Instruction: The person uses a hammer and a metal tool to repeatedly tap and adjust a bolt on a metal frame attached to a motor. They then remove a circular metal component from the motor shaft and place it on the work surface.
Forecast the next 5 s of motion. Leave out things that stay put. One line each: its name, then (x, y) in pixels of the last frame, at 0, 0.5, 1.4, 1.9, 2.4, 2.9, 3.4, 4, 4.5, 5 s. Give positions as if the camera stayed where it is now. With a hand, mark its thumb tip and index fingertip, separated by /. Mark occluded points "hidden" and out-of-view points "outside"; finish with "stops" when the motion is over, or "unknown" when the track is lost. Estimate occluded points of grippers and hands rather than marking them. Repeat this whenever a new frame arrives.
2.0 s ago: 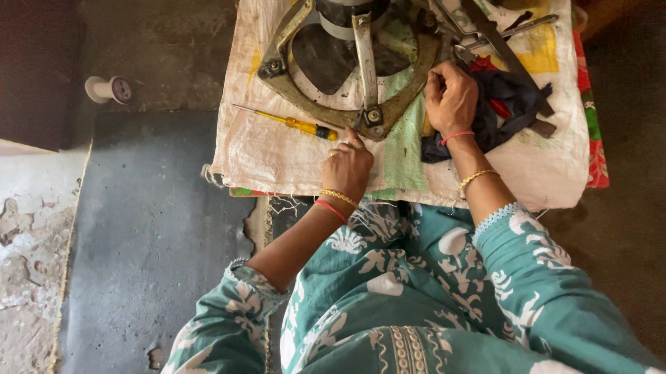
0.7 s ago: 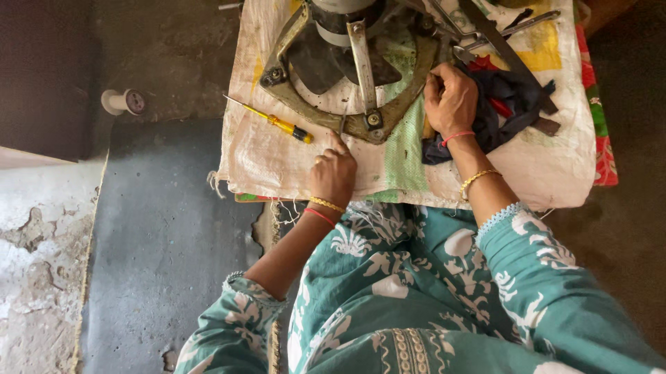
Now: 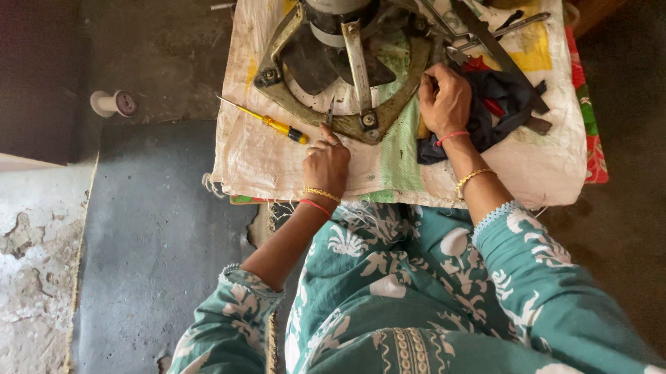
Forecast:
small flat metal blade: (329, 116) (315, 113) (311, 112) (323, 109) (343, 115) (338, 114) (352, 119) (336, 117) (322, 114) (356, 129)
left hand: (328, 150)/(321, 122) (313, 144)/(305, 118) (310, 145)/(303, 118) (313, 143)/(311, 118) (330, 151)/(328, 124) (330, 144)/(327, 121) (341, 150)/(338, 125) (332, 143)/(325, 121) (319, 143)/(313, 120) (346, 163)/(342, 135)

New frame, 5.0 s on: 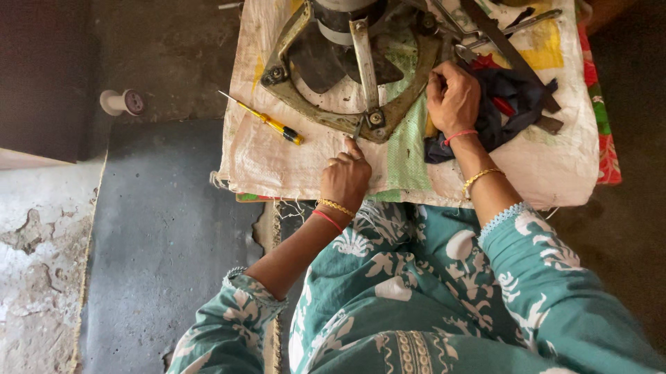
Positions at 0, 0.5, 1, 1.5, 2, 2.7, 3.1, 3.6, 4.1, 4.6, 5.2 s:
small flat metal blade: (357, 129) (331, 119) (311, 114) (350, 122) (320, 114) (310, 111) (318, 118) (320, 117) (325, 121) (300, 105) (301, 101)
left hand: (347, 163)/(343, 136) (325, 154)/(320, 127) (306, 142)/(300, 121) (335, 154)/(332, 131) (315, 146)/(309, 120) (305, 142)/(299, 116) (310, 150)/(305, 124) (308, 152)/(305, 127) (311, 149)/(305, 125) (304, 131)/(292, 106) (305, 128)/(294, 102)

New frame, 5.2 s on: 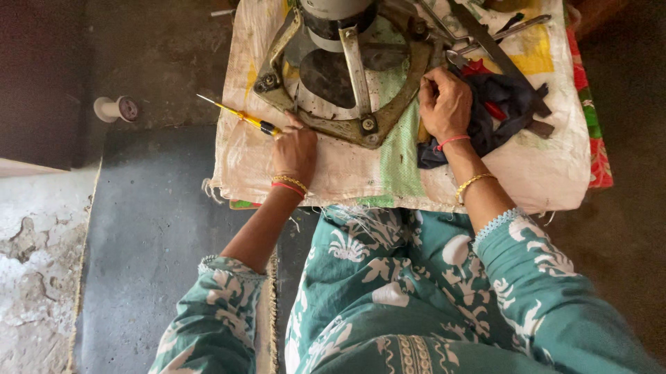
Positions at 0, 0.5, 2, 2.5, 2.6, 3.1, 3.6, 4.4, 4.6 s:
small flat metal blade: (296, 108) (305, 111) (360, 151) (395, 100) (407, 87) (403, 85) (397, 80) hidden hidden
dark navy and red cloth: (499, 109) (499, 109) (499, 109) (499, 109) (499, 109) (499, 109) (492, 87) (486, 108) (486, 108)
wooden-handled hammer: (423, 130) (423, 130) (423, 130) (423, 130) (423, 130) (423, 130) (427, 48) hidden hidden
left hand: (300, 134)/(289, 109) (300, 136)/(295, 113) (364, 160)/(355, 140) (370, 130)/(349, 94) (379, 125)/(323, 79) (416, 147)/(400, 133) (478, 129)/(471, 121) (351, 66)/(334, 11) (353, 65)/(335, 12)
right hand: (423, 80)/(427, 82) (420, 81)/(423, 84) (389, 128)/(391, 135) (409, 114)/(408, 121) (422, 98)/(420, 96) (422, 97)/(410, 86) (411, 87)/(404, 74) (350, 58)/(353, 5) (353, 59)/(358, 6)

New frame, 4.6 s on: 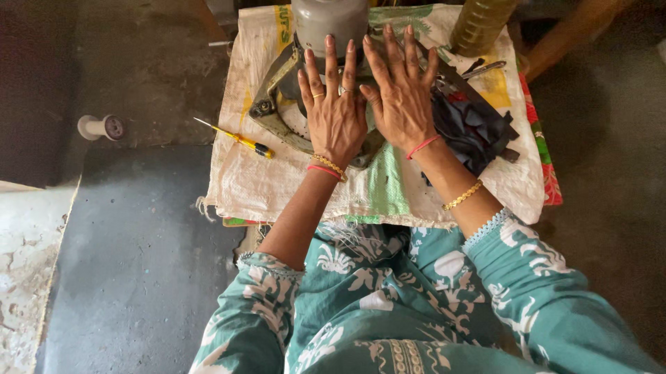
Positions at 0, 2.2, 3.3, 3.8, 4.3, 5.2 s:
small flat metal blade: hidden (397, 123) (391, 136) (382, 135) (373, 142) (400, 126)
left hand: (360, 89)/(348, 42) (358, 18)/(355, 25) stops
right hand: (361, 84)/(368, 39) (410, 158)/(408, 128) (404, 164)/(403, 131) (398, 166)/(387, 130) (392, 170)/(377, 137) (412, 163)/(401, 129)

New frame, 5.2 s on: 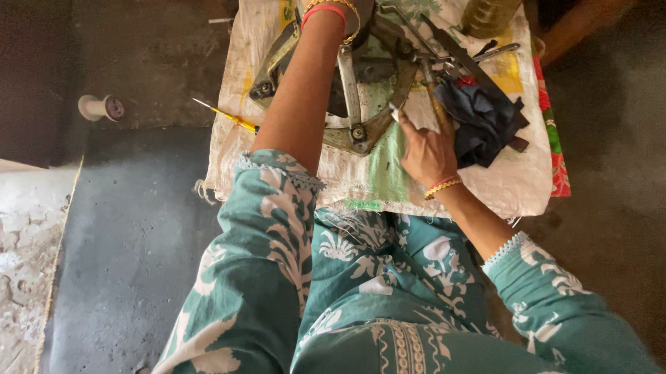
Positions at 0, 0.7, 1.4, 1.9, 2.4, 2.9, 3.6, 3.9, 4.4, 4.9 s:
small flat metal blade: (395, 113) (417, 95) (398, 100) (399, 104) (392, 89) (384, 99) (385, 91) (378, 100) (387, 90) (365, 110)
fan motor with metal frame: (343, 71) (343, 71) (317, 51) (308, 52) stops
right hand: (408, 152)/(397, 117) (409, 117)/(411, 101) (405, 117)/(408, 116) (402, 124)/(405, 109) (404, 119)/(394, 92) (398, 126)/(387, 97) (400, 122)/(390, 90) (399, 121)/(384, 97) (402, 124)/(391, 96) (393, 136)/(380, 105)

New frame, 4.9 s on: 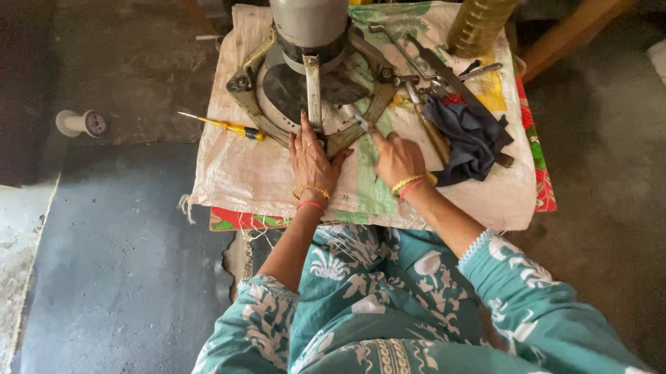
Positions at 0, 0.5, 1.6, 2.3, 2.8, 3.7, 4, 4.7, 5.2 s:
small flat metal blade: (362, 123) (378, 117) (390, 113) (392, 114) (368, 130) (369, 125) (377, 111) (377, 102) (384, 104)
right hand: (389, 147)/(376, 117) (393, 147)/(384, 118) (398, 151)/(392, 126) (397, 155)/(390, 125) (391, 155)/(379, 127) (396, 151)/(382, 123) (396, 143)/(384, 114) (398, 127)/(387, 110) (397, 134)/(386, 109)

